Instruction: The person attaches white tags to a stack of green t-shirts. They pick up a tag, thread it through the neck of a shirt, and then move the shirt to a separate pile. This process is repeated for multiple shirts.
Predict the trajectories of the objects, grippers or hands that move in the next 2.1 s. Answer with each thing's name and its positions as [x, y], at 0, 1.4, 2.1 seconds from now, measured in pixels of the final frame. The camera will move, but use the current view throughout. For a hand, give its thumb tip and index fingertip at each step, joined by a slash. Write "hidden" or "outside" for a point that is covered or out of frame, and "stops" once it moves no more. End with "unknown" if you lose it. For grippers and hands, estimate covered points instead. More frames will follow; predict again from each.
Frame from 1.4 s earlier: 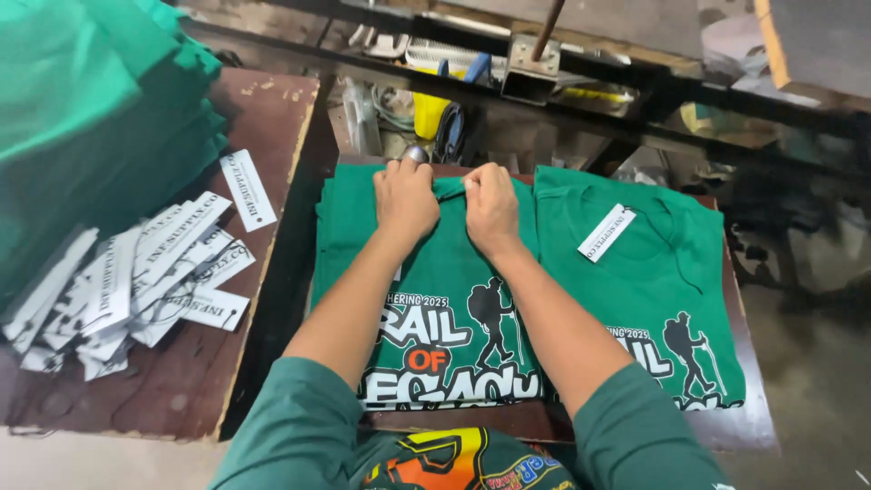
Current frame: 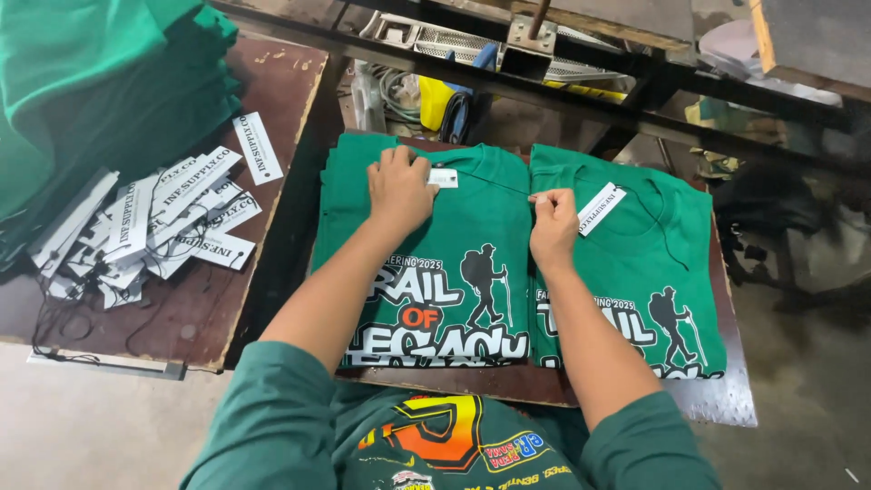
white tag with black string: [438, 178] [435, 168] [402, 170]
left hand: [433, 190]/[422, 176] [436, 168]/[421, 153] [508, 306]/[498, 258]

